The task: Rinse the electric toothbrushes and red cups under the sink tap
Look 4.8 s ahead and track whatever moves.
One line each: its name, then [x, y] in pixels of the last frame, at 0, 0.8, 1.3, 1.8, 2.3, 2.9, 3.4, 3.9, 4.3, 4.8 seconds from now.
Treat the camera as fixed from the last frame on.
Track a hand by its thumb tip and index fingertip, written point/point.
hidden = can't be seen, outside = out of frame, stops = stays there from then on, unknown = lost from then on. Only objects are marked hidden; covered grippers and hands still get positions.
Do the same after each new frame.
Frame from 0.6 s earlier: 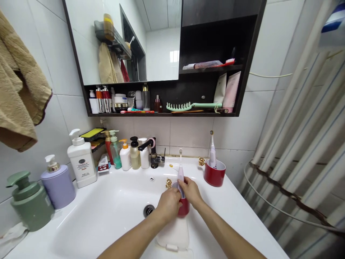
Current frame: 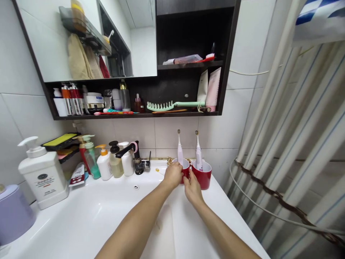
Hello Kitty electric toothbrush: [198, 157] [197, 156] [197, 160] [197, 160] [207, 207] [148, 217] outside outside outside outside
red cup with gold handle: [202, 175] [197, 173] [197, 192] [197, 176] [200, 215] [160, 231] [158, 211] [157, 207] stops
toothbrush head: [197, 137] [197, 136] [197, 138] [197, 138] [211, 160] [157, 170] [121, 174] [135, 180] [161, 194] [171, 191]
left hand: [181, 173]/[183, 172] [180, 169]/[181, 159] [178, 160]/[185, 165] [171, 178]/[180, 205] [187, 199]/[184, 192] [163, 197]/[165, 191] [135, 201]/[136, 198] [143, 205]/[147, 208] [161, 224]/[168, 228] [165, 221]/[172, 230]
right hand: [185, 176]/[188, 168] [199, 168]/[199, 158] [204, 159]/[193, 164] [195, 169]/[198, 168] [203, 218]/[205, 216] [162, 226]/[162, 226] [149, 215]/[151, 219] [151, 213]/[148, 221] [164, 204]/[158, 202] [170, 200]/[165, 202]

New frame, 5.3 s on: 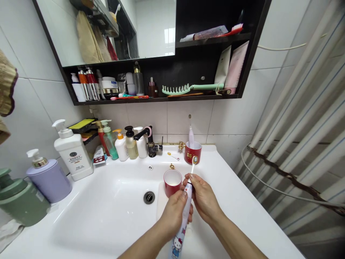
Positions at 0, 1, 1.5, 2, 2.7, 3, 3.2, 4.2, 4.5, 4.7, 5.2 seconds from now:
Hello Kitty electric toothbrush: [183, 219] [164, 197] [163, 196] [182, 216] [180, 213] [181, 216] [180, 217] [163, 207] [162, 207] [162, 210] [173, 169]
toothbrush head: [194, 166] [170, 156] stops
yellow-bristled toothbrush head: [173, 156] [173, 156] [171, 151] [196, 167] [192, 166] [191, 166] [191, 166] [142, 160] [142, 160] [143, 160] [173, 130]
left hand: [187, 191]/[191, 201] [165, 174]/[171, 182] [166, 176]/[174, 183] [185, 193]/[193, 202] [183, 190]/[193, 198] [182, 191]/[191, 202] [182, 191]/[190, 200] [153, 168]/[158, 173] [154, 168]/[159, 174] [153, 168]/[158, 174] [163, 176]/[165, 175]
right hand: [191, 174]/[187, 177] [170, 156]/[171, 155] [172, 155]/[173, 154] [192, 170]/[194, 178] [190, 173]/[189, 184] [188, 174]/[190, 185] [186, 174]/[189, 186] [162, 201]/[162, 212] [161, 201]/[161, 208] [162, 199]/[161, 211] [173, 163]/[171, 165]

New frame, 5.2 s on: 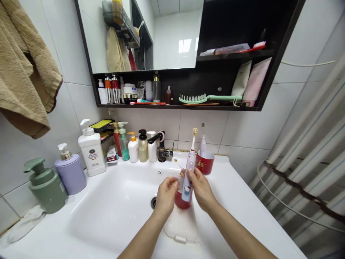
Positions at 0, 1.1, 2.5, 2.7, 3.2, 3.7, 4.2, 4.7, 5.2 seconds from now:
plain pink and blue electric toothbrush: [203, 148] [203, 148] [189, 179] [186, 180] [202, 202] [193, 211] [191, 216] stops
red cup with gold handle: [204, 163] [204, 163] [196, 203] [194, 210] [190, 201] stops
Hello Kitty electric toothbrush: [189, 176] [203, 179] [222, 154] stops
red cup with gold handle: [182, 198] [202, 203] [226, 169] stops
toothbrush head: [203, 129] [203, 129] [191, 154] [187, 157] [196, 151] [175, 169] [171, 168] stops
yellow-bristled toothbrush head: [194, 138] [207, 150] [214, 135] stops
left hand: [177, 182]/[179, 181] [198, 202]/[203, 200] [194, 201]/[196, 200] [190, 209]/[192, 207] [180, 176]/[183, 175] [181, 178]/[180, 179] [178, 178]/[176, 179] [175, 177]/[175, 177] [176, 177]/[174, 176]
right hand: [189, 171]/[185, 172] [204, 179]/[199, 179] [195, 181]/[194, 176] [185, 184]/[185, 185] [199, 186]/[195, 188] [189, 208]/[184, 202] [186, 206]/[180, 209] stops

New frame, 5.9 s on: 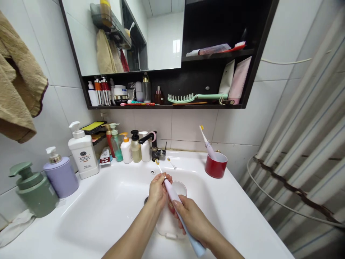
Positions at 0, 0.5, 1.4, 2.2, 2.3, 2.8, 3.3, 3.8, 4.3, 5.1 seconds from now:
plain pink and blue electric toothbrush: [181, 212] [193, 198] [189, 201] [182, 210] [182, 209] [183, 208] [182, 210] [184, 206] [177, 182] [186, 149]
red cup with gold handle: [180, 193] [180, 193] [180, 193] [180, 193] [180, 193] [180, 193] [180, 193] [180, 193] [177, 205] [196, 164]
toothbrush head: [160, 168] [179, 161] stops
toothbrush head: [172, 163] [171, 162] [168, 159] [165, 165] [166, 164] [167, 164] [168, 163] [175, 155] [178, 153] [180, 131]
left hand: [165, 174]/[165, 173] [181, 158]/[180, 159] [172, 163]/[172, 166] [171, 171]/[169, 174] [172, 171]/[171, 174] [174, 170]/[174, 174] [175, 171]/[176, 175] [168, 166]/[171, 169] [176, 201]/[179, 196] [192, 165]/[194, 167]
right hand: [175, 200]/[173, 207] [189, 190]/[184, 196] [186, 194]/[180, 196] [177, 201]/[173, 204] [177, 201]/[173, 203] [177, 201]/[174, 199] [178, 201]/[174, 203] [182, 188]/[180, 194] [175, 179]/[175, 182] [207, 146]/[206, 145]

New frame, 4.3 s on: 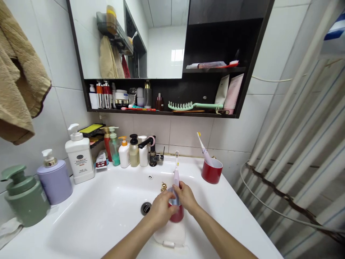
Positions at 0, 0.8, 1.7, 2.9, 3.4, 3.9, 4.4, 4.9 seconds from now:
plain pink and blue electric toothbrush: [176, 188] [184, 156] [193, 152] stops
red cup with gold handle: [176, 211] [192, 170] [192, 165] stops
Hello Kitty electric toothbrush: [208, 158] [207, 154] [212, 150] [225, 166] [179, 184] [172, 221] [187, 230] [188, 228]
red cup with gold handle: [212, 170] [212, 171] [210, 171] [214, 182] [175, 215] [178, 206] [173, 197] [173, 197]
toothbrush head: [177, 159] [178, 137] [196, 134] stops
yellow-bristled toothbrush head: [200, 139] [200, 138] [213, 135] [237, 144] [182, 160] [174, 165] [195, 177] [197, 177]
left hand: [175, 207]/[177, 202] [190, 171]/[193, 172] [195, 158]/[185, 142] [180, 184]/[180, 190] [183, 181]/[183, 179] [182, 193]/[181, 192] [186, 200]/[194, 211] [191, 203]/[194, 216]
right hand: [174, 185]/[174, 188] [204, 152]/[203, 151] [209, 153]/[214, 140] [214, 181]/[215, 180] [175, 212]/[174, 208] [179, 201]/[175, 193] [194, 184]/[188, 186] [194, 184]/[191, 187]

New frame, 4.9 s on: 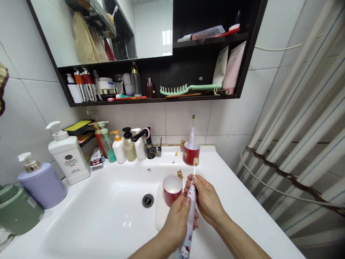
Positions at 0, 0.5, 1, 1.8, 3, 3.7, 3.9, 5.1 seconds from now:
Hello Kitty electric toothbrush: [188, 222] [189, 225] [163, 207] [165, 204] [187, 222] [184, 222] [181, 220] [169, 211]
toothbrush head: [175, 158] [175, 158] [175, 158] [175, 158] [195, 169] [193, 168] [190, 166] [150, 160]
yellow-bristled toothbrush head: [195, 168] [196, 168] [174, 156] [170, 157] [164, 159] stops
left hand: [190, 195]/[195, 207] [189, 196]/[196, 209] [159, 174]/[164, 181] [161, 177]/[168, 184] [182, 193]/[194, 207] [181, 192]/[190, 204] [179, 189]/[189, 199] [153, 170]/[158, 174]
right hand: [193, 175]/[190, 178] [196, 174]/[192, 176] [172, 159]/[171, 160] [171, 157]/[172, 157] [191, 174]/[192, 186] [187, 176]/[188, 189] [187, 176]/[180, 187] [165, 202]/[163, 216]

